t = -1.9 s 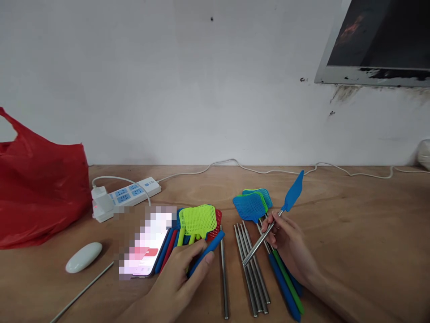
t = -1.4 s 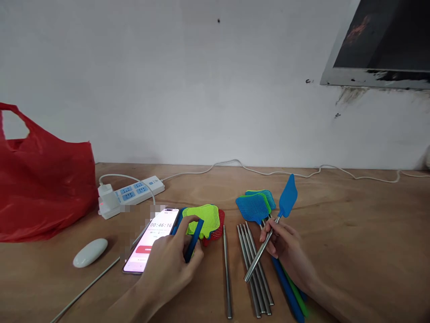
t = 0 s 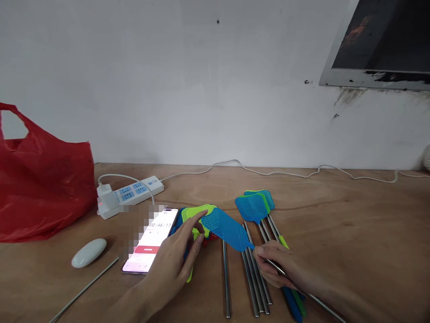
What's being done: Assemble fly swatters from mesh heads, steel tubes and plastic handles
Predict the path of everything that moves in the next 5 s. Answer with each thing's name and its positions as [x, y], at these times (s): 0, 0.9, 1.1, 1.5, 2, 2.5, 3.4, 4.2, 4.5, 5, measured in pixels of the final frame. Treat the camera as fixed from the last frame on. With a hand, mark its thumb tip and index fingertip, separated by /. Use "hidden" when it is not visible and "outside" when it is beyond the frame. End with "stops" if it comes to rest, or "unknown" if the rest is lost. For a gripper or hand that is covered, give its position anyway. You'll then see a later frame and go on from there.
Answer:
blue mesh swatter head: [226, 229] [219, 243] [217, 246] [218, 241] [219, 241] [217, 229] [225, 256] [229, 263] [229, 257] [231, 230]
telescopic steel tube: [299, 289] [300, 297] [300, 297] [299, 294] [290, 289] [289, 288] [298, 270] [297, 279] [294, 281] [296, 279]
left hand: [199, 235]/[207, 211] [201, 231]/[201, 237] [204, 228]/[201, 232] [208, 229]/[206, 229] [210, 230]/[209, 238] [199, 219]/[201, 217] [214, 233]/[210, 246] [216, 239]/[215, 251] [213, 236]/[215, 234] [214, 241]/[217, 235]
right hand: [254, 246]/[273, 275] [251, 261]/[282, 296] [252, 261]/[283, 299] [248, 256]/[258, 281] [245, 259]/[268, 276] [256, 255]/[268, 281] [268, 219]/[257, 217] [258, 231]/[254, 238] [255, 242]/[242, 252] [257, 233]/[243, 234]

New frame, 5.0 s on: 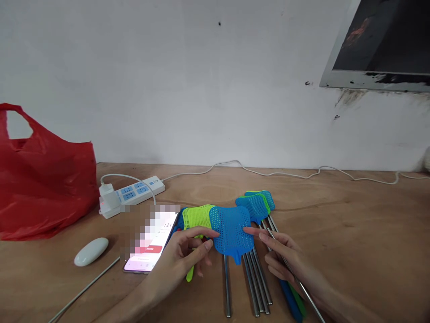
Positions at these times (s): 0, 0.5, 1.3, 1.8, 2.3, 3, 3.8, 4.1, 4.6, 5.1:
blue mesh swatter head: [231, 231] [207, 219] [213, 220] stops
telescopic steel tube: [296, 279] [299, 273] [266, 252] [244, 248] [244, 247] [245, 248] [247, 267] [230, 271] [238, 272] [237, 272]
telescopic steel tube: [227, 281] [227, 281] [227, 281] [227, 281] [227, 281] [227, 281] [227, 281] [227, 281] [242, 268] [241, 268]
left hand: [215, 241]/[218, 235] [200, 220]/[198, 217] [203, 231]/[205, 237] [219, 263]/[217, 266] [221, 272]/[214, 279] [224, 275]/[216, 281] [209, 281]/[219, 282] [213, 279]/[227, 277] [222, 286]/[239, 277] [222, 289]/[238, 278]
right hand: [258, 234]/[244, 234] [265, 224]/[259, 228] [282, 215]/[275, 236] [260, 229]/[253, 240] [269, 220]/[250, 234] [274, 220]/[258, 231] [251, 240]/[253, 217] [254, 239]/[249, 228] [266, 239]/[261, 235] [262, 241]/[258, 236]

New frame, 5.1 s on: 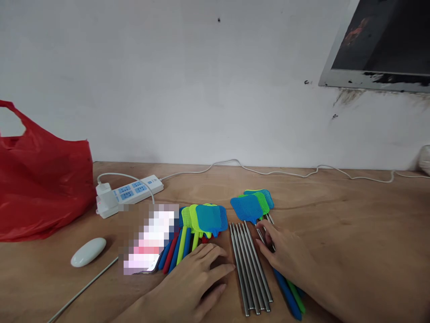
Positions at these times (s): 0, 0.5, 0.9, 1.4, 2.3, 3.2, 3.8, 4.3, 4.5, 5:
blue mesh swatter head: [247, 207] [242, 196] [233, 206] [242, 204] [222, 236] [216, 227] [279, 204] [282, 202] [290, 209] [274, 210]
telescopic steel tube: [261, 236] [264, 230] [270, 244] [275, 245] [271, 274] [263, 267] [252, 244] [252, 240] [248, 241] [234, 238]
blue plastic handle: [287, 293] [295, 286] [317, 290] [318, 291] [314, 307] [309, 304] [226, 287] [224, 270] [213, 264] [200, 258]
left hand: [222, 288]/[237, 277] [222, 288]/[238, 274] [222, 283]/[237, 274] [222, 277]/[233, 276] [211, 234]/[209, 237] [203, 222]/[200, 225] [221, 247]/[216, 269] [227, 278]/[220, 287] [230, 265]/[224, 276] [227, 253]/[217, 269]
right hand: [261, 239]/[257, 235] [261, 232]/[262, 221] [260, 224]/[253, 234] [261, 223]/[259, 240] [248, 255]/[248, 273] [248, 252]/[249, 276] [260, 226]/[252, 235] [265, 225]/[258, 229] [262, 226]/[257, 228] [247, 223]/[246, 226]

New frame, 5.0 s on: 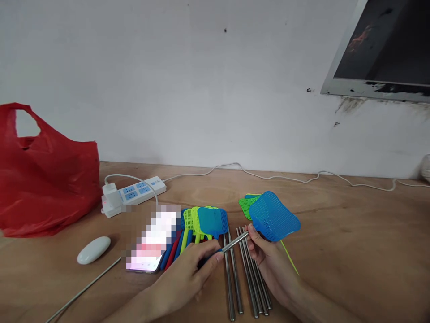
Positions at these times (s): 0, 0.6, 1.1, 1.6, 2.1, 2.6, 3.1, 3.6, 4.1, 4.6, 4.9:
blue mesh swatter head: [274, 216] [273, 222] [280, 211] [281, 213] [267, 217] [284, 221] [294, 206] [284, 208] [263, 200] [224, 228] [218, 234]
telescopic steel tube: [235, 241] [237, 245] [234, 247] [232, 244] [234, 249] [246, 253] [252, 248] [249, 259] [287, 278] [295, 294] [293, 300]
blue plastic handle: [207, 259] [211, 263] [196, 278] [191, 276] [208, 275] [224, 275] [195, 263] [190, 235] [191, 237] hidden hidden
left hand: [228, 255]/[217, 271] [231, 256]/[220, 276] [213, 272]/[209, 286] [206, 277]/[207, 274] [220, 273]/[220, 280] [227, 278]/[226, 268] [206, 258]/[202, 272] [195, 228]/[194, 219] [201, 228]/[197, 228] [205, 225]/[207, 225] [209, 230]/[209, 240]
right hand: [248, 227]/[246, 230] [248, 230]/[249, 238] [259, 220]/[257, 225] [276, 215]/[277, 231] [262, 228]/[260, 247] [254, 239]/[246, 248] [270, 221]/[265, 231] [264, 223]/[259, 236] [264, 220]/[267, 241] [249, 252]/[264, 274] [245, 257]/[264, 284]

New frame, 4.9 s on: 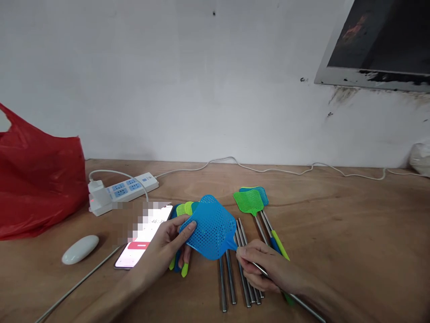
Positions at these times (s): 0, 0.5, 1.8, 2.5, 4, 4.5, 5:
blue mesh swatter head: [209, 228] [205, 228] [200, 225] [214, 245] [220, 222] [202, 211] [203, 213]
telescopic steel tube: [284, 289] [281, 291] [273, 275] [275, 275] [279, 276] [278, 276] [276, 273]
left hand: [200, 223]/[200, 234] [197, 218]/[197, 224] [195, 213]/[192, 223] [209, 234]/[208, 237] [209, 233]/[211, 229] [194, 217]/[194, 216] [198, 230]/[200, 226]
right hand: [236, 249]/[255, 274] [230, 246]/[256, 274] [239, 235]/[252, 262] [244, 225]/[234, 217] [240, 237]/[229, 231] [241, 232]/[235, 238] [246, 222]/[239, 249]

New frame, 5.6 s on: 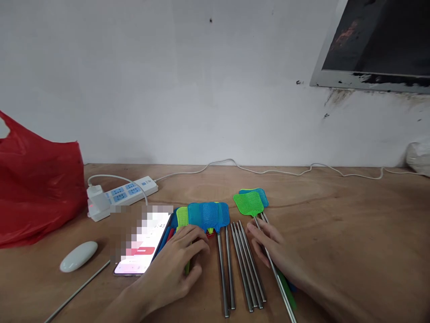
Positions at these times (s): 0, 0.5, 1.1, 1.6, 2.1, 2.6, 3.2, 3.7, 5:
telescopic steel tube: [275, 274] [259, 257] [251, 260] stops
green fly swatter: [267, 241] [267, 241] [267, 241] [267, 241] [267, 241] [265, 240] [270, 243] [271, 253] [245, 244]
left hand: [195, 263]/[208, 262] [218, 278]/[220, 263] [227, 322]/[229, 263] [225, 314]/[231, 254] [225, 309]/[233, 252] [220, 279]/[227, 251] [217, 273]/[226, 253] [207, 248]/[213, 242] [204, 232]/[207, 247]
right hand: [247, 222]/[248, 237] [252, 237]/[243, 217] [245, 240]/[239, 239] [243, 243]/[239, 246] [242, 245]/[237, 246] [258, 230]/[254, 225] [258, 229]/[252, 220] [248, 225]/[250, 239] [257, 220]/[252, 225]

